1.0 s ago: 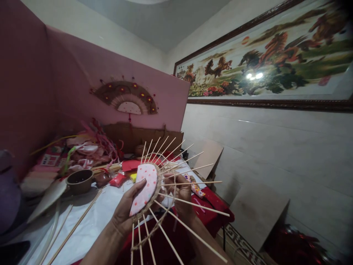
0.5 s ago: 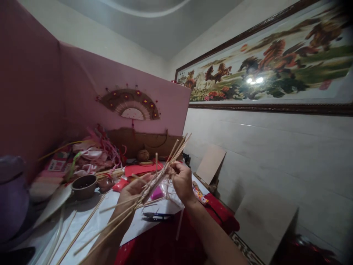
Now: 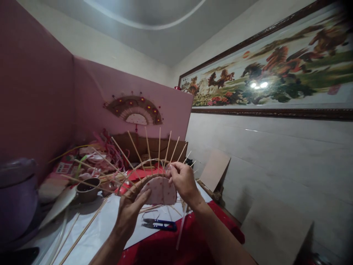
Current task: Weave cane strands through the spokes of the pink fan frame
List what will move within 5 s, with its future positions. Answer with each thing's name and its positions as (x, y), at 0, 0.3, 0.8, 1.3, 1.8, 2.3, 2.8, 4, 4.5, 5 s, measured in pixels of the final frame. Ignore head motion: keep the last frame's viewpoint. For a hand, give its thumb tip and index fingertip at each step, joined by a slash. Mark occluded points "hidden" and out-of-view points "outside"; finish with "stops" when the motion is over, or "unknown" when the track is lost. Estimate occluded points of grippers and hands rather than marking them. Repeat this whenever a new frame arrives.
pink fan frame with spokes: (154, 184) (157, 195) (155, 202) (154, 201) (154, 202) (153, 201) (152, 201) (140, 191) (136, 189) (135, 188)
floral hot glue gun: (195, 196) (195, 196) (195, 196) (195, 196) (195, 196) (195, 196) (195, 196) (195, 194) (193, 194) (209, 189)
thin cane strand: (168, 166) (166, 170) (159, 173) (158, 173) (158, 174) (161, 176) (159, 174) (174, 183) stops
left hand: (154, 190)/(151, 177) (152, 193)/(153, 183) (147, 199)/(148, 187) (146, 199)/(148, 187) (146, 199)/(146, 185) (146, 199)/(149, 187) (146, 200)/(146, 185) (125, 194)/(124, 181) (121, 194)/(122, 179) (121, 195)/(122, 176)
right hand: (169, 164)/(165, 170) (166, 174)/(166, 168) (160, 175)/(160, 175) (159, 173)/(160, 174) (160, 176)/(159, 176) (163, 177)/(164, 180) (163, 173)/(164, 176) (195, 203)/(193, 195) (194, 199)/(197, 200) (206, 184)/(204, 188)

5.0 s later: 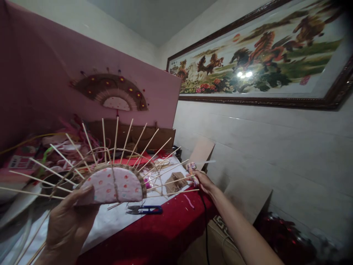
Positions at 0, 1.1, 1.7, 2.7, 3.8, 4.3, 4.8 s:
pink fan frame with spokes: (113, 180) (133, 198) (134, 198) (115, 148) (143, 165) (128, 191) (136, 201)
floral hot glue gun: (193, 173) (164, 169) (168, 168) (155, 195) (218, 235) (190, 185) (181, 177)
thin cane strand: (156, 169) (146, 170) (147, 169) (156, 137) (171, 143) (154, 171) (151, 170)
left hand: (94, 189)/(95, 168) (123, 197)/(128, 187) (124, 195)/(129, 186) (96, 152)/(90, 149) (128, 161)/(132, 154) (118, 187)/(120, 178) (124, 193)/(129, 183)
right hand: (190, 169)/(188, 173) (158, 179)/(166, 197) (158, 176)/(163, 193) (134, 206)/(132, 198) (191, 223)/(184, 191) (174, 194)/(176, 188) unknown

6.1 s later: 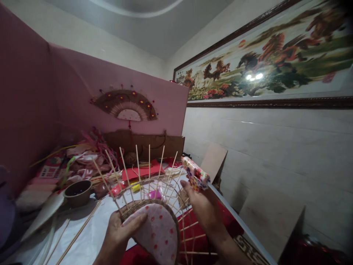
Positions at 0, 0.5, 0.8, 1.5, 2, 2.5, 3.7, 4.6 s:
floral hot glue gun: (195, 174) (194, 192) (193, 192) (192, 193) (193, 192) (192, 191) (194, 192) (198, 184)
right hand: (183, 180)/(184, 181) (186, 199)/(188, 216) unknown

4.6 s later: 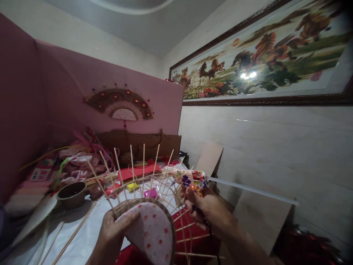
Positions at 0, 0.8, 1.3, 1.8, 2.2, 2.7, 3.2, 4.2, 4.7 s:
pink fan frame with spokes: (151, 219) (138, 218) (131, 216) (145, 217) (147, 219) (148, 219) stops
floral hot glue gun: (192, 181) (218, 168) (186, 191) (185, 190) hidden hidden hidden hidden hidden
thin cane strand: (165, 183) (160, 184) (157, 184) (165, 183) stops
left hand: (139, 210)/(144, 204) (126, 201)/(129, 194) (119, 200)/(121, 191) (133, 208)/(137, 199) (135, 212)/(140, 203) (136, 211)/(142, 204) (137, 210)/(143, 202) (138, 213)/(142, 204) (138, 213)/(144, 205)
right hand: (187, 186)/(184, 198) (208, 169)/(208, 174) (192, 196)/(187, 186) (178, 182)/(176, 183) (166, 184)/(168, 186) (166, 183)/(168, 187) stops

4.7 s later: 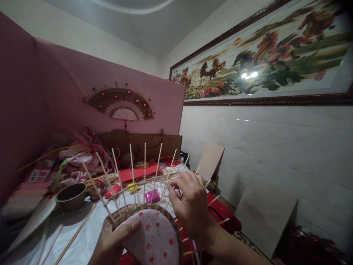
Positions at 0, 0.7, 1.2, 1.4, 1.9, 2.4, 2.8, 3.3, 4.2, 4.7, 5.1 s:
right hand: (171, 183)/(170, 190) (170, 183)/(169, 189) (170, 183)/(169, 189) (170, 183)/(169, 189) (170, 184)/(169, 190) (170, 184)/(170, 190) (170, 184)/(169, 190) (170, 184)/(171, 189) (173, 183)/(171, 187) (175, 192)/(169, 190) (175, 191)/(167, 188)

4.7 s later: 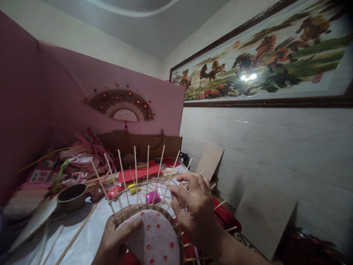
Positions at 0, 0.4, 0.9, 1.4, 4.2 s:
pink fan frame with spokes: (154, 225) (154, 225) (154, 225) (154, 226) (122, 199)
left hand: (143, 217)/(150, 206) (144, 216)/(150, 205) (143, 218)/(151, 207) (144, 217)/(150, 206) (113, 185)/(111, 181)

